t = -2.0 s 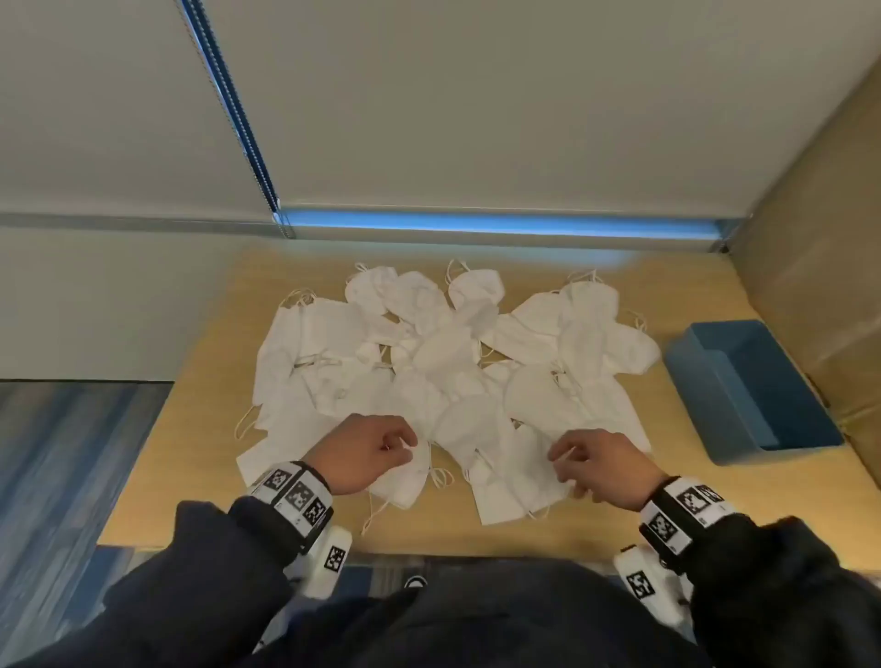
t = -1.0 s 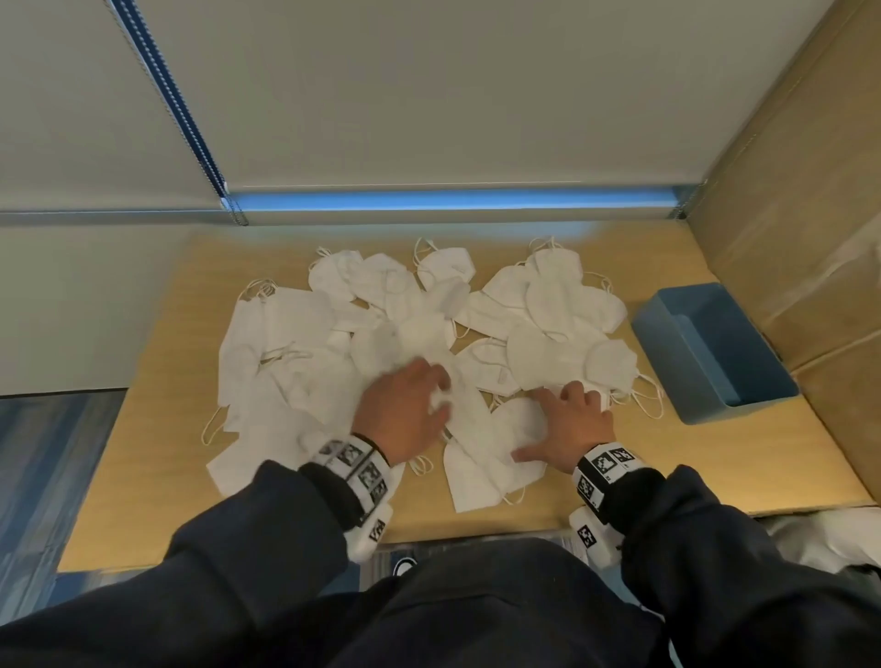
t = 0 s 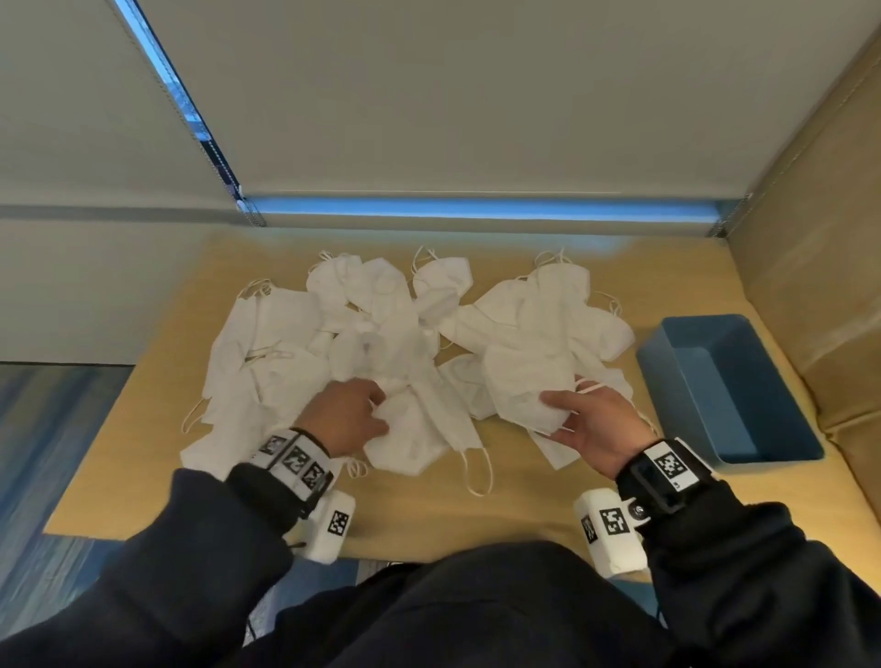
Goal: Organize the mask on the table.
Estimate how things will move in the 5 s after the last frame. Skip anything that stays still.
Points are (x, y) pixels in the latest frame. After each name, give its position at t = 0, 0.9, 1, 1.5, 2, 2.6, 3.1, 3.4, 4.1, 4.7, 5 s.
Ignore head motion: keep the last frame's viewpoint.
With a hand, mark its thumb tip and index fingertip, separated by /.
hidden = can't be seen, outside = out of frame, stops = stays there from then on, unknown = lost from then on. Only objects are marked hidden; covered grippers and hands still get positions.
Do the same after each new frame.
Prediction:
stack of white folded masks: (529, 383) (434, 383) (428, 378) (363, 399) (410, 474) (405, 484) stops
pair of white folded masks: hidden hidden hidden hidden (468, 379) (472, 389) (496, 347) (507, 318) (461, 363) (420, 391) (411, 394)
left hand: (383, 427)/(383, 401) (431, 367)/(442, 337) (429, 362)/(436, 343) (362, 395)/(355, 403) (417, 456)/(414, 431) (391, 429)/(384, 381) (367, 373)/(367, 370) (353, 341)/(365, 331) (434, 382)/(447, 369) (400, 394)/(415, 325) (391, 393)/(389, 349)
right hand: (540, 396)/(538, 380) (528, 335)/(531, 364) (477, 359)/(491, 374) (494, 371)/(513, 365) (484, 381)/(465, 378) (481, 409)/(483, 357) (516, 341)/(522, 327) (517, 312)/(527, 312) (460, 349)/(437, 353) (465, 399)/(470, 404) (472, 369)/(489, 373)

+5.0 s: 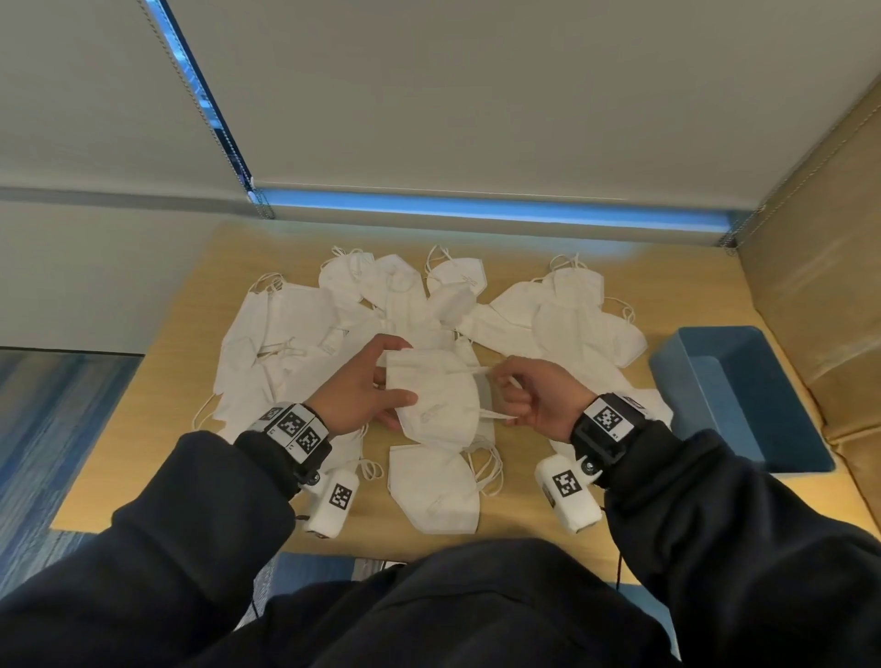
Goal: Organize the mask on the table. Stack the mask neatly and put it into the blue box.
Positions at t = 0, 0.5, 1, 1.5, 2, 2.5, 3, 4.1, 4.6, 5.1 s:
stack of white folded masks: (435, 489) (435, 489) (435, 487) (439, 476) (432, 409) (425, 408) (395, 420) (402, 377) (416, 348) (547, 324)
pair of white folded masks: (434, 398) (434, 425) (437, 483) (441, 476) (434, 408) (429, 408) (405, 424) (416, 383) (431, 358) (534, 331)
left hand: (414, 397)/(411, 352) (404, 409)/(430, 372) (410, 470)/(412, 433) (433, 478)/(436, 439) (424, 420)/(410, 387) (424, 418)/(417, 381) (386, 427)/(401, 394) (398, 391)/(403, 364) (409, 360)/(422, 338) (527, 347)/(529, 335)
right hand: (495, 375)/(513, 380) (467, 435)/(468, 429) (488, 446)/(490, 437) (482, 420)/(491, 423) (448, 434)/(447, 404) (426, 390)/(427, 391) (496, 346)/(507, 343) (419, 394)/(427, 383) (468, 353)/(472, 351) (682, 379)/(689, 362)

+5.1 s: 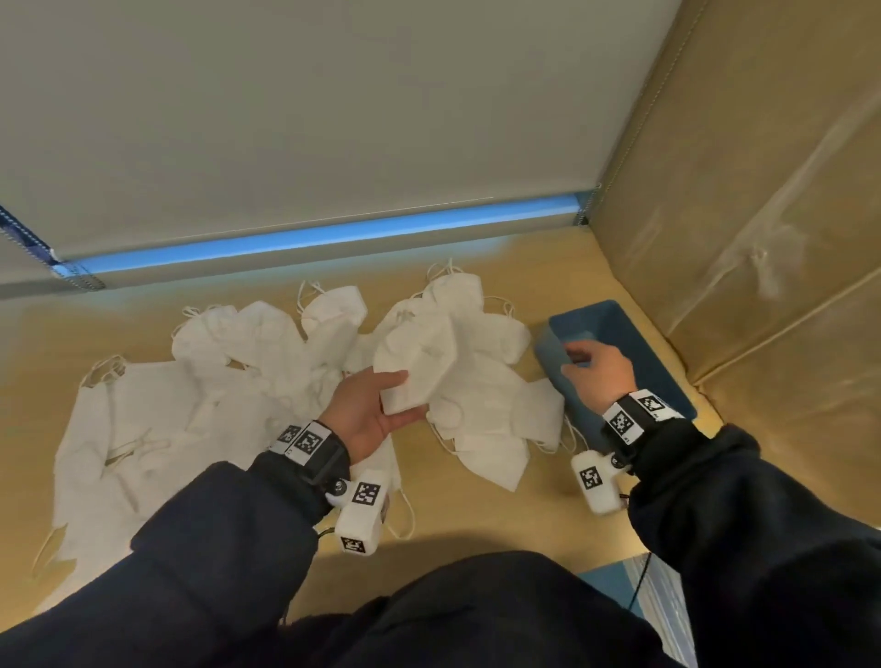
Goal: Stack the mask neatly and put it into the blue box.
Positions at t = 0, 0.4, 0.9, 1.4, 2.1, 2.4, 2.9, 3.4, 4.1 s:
blue plastic box: (613, 366) (614, 363) (589, 389) (605, 401) stops
stack of white folded masks: (416, 358) (453, 393) (485, 327) (558, 369) (555, 369) (549, 367) (549, 370) (551, 372) (546, 385)
pair of white folded masks: (416, 358) (453, 393) (485, 327) (558, 369) (555, 369) (549, 367) (549, 370) (551, 372) (546, 385)
left hand: (411, 378)/(413, 362) (449, 406)/(440, 396) (464, 332)/(465, 304) (543, 360)/(562, 347) (531, 363)/(530, 350) (536, 367)/(537, 340) (530, 358)/(528, 342) (545, 352)/(541, 343) (539, 381)/(531, 365)
right hand: (564, 366)/(568, 346) (575, 376)/(560, 361) (556, 427)/(551, 422) (556, 401)/(544, 350) (596, 330)/(595, 302) (586, 337)/(581, 323) (579, 348)/(584, 333) (579, 378)/(575, 361) (589, 351)/(588, 345)

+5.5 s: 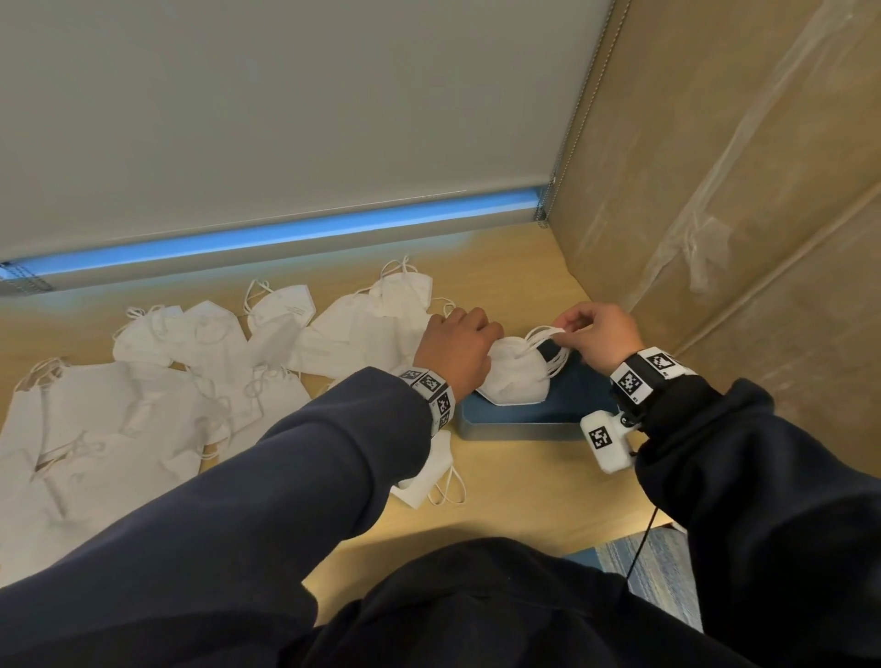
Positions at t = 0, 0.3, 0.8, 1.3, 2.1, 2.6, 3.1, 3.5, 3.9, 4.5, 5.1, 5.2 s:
long white mask: hidden hidden hidden hidden (272, 432) (270, 471) stops
white folded mask: hidden hidden hidden hidden hidden (167, 455) (191, 475) (207, 444) (188, 389) (276, 387) (306, 413) (319, 418)
white folded mask: hidden hidden hidden hidden hidden (312, 435) (312, 435) (325, 426) (338, 370) (288, 385) (303, 413) (317, 419)
left hand: (484, 352)/(495, 332) (486, 350)/(491, 335) (477, 334)/(471, 316) (376, 463)/(356, 397) (238, 416)/(237, 382) (156, 444)/(114, 362) (195, 488)/(182, 446) (215, 452)/(165, 393) (167, 399)/(114, 373) (269, 391)/(262, 353) (269, 415)/(282, 353) (277, 418)/(302, 363)
right hand: (554, 340)/(555, 331) (557, 340)/(558, 333) (544, 338)/(540, 310) (379, 420)/(384, 395) (376, 413)/(378, 405) (338, 449)/(336, 407) (338, 458)/(347, 389) (322, 388)/(351, 393) (372, 381)/(368, 349) (308, 369)/(302, 366) (338, 372)/(365, 287) (342, 413)/(339, 318)

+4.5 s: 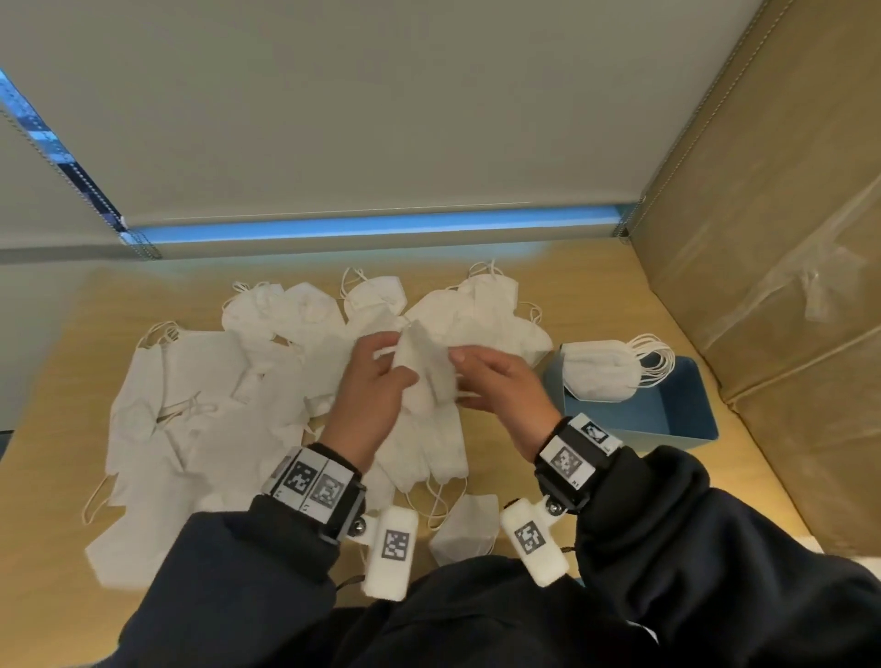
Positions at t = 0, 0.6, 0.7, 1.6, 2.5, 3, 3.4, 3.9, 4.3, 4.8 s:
white folded mask: (417, 368) (447, 394) (459, 400) (526, 387) (616, 374) (612, 374) (604, 362) stops
white folded mask: (435, 366) (450, 394) (462, 401) (523, 387) (611, 372) (605, 372) (598, 366) stops
white folded mask: hidden hidden hidden hidden hidden hidden hidden (451, 328) (428, 345) (363, 343)
white folded mask: (524, 340) (524, 340) (524, 340) (524, 340) (524, 340) (524, 340) (524, 340) (524, 340) (524, 340) (507, 337)
left hand: (411, 370)/(403, 335) (412, 393)/(434, 336) (422, 396)/(455, 347) (495, 365)/(510, 335) (583, 364)/(593, 352) (574, 357)/(574, 346) (464, 329)/(435, 306) (403, 332)/(410, 326) (420, 352)/(403, 331) (341, 340)/(348, 333)
right hand: (453, 354)/(441, 350) (486, 359)/(512, 282) (482, 398)/(478, 309) (599, 358)/(591, 354) (673, 367)/(676, 362) (668, 348)/(679, 334) (588, 269)/(582, 265) (475, 308)/(485, 302) (442, 354)/(445, 345) (467, 344)/(473, 322)

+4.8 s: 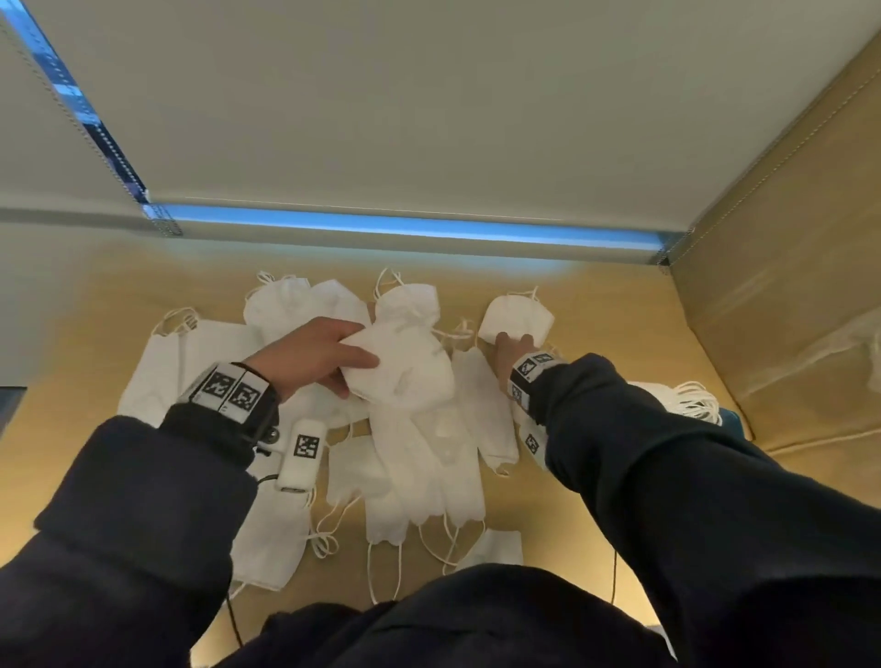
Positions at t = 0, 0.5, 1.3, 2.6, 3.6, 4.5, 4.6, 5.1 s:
white folded mask: (401, 364) (367, 393) (501, 376) (540, 411) (667, 429) (645, 413) hidden hidden
white folded mask: (539, 367) (525, 362) (509, 378) (544, 411) (666, 426) (645, 410) hidden hidden
white folded mask: hidden hidden hidden hidden (540, 391) (540, 391) (532, 391) (497, 289)
left hand: (378, 358)/(385, 350) (368, 367)/(371, 365) (510, 329)/(502, 322) (533, 352)/(542, 357) (634, 410)/(642, 399) (478, 381)/(453, 332) (471, 398)/(446, 336) (401, 311)/(401, 295)
right hand: (499, 367)/(505, 343) (495, 332)/(507, 325) (542, 330)/(509, 346) (578, 440)/(608, 461) (740, 410)/(747, 407) (602, 302)/(598, 292) (540, 301)/(542, 287) (505, 339)/(503, 301)

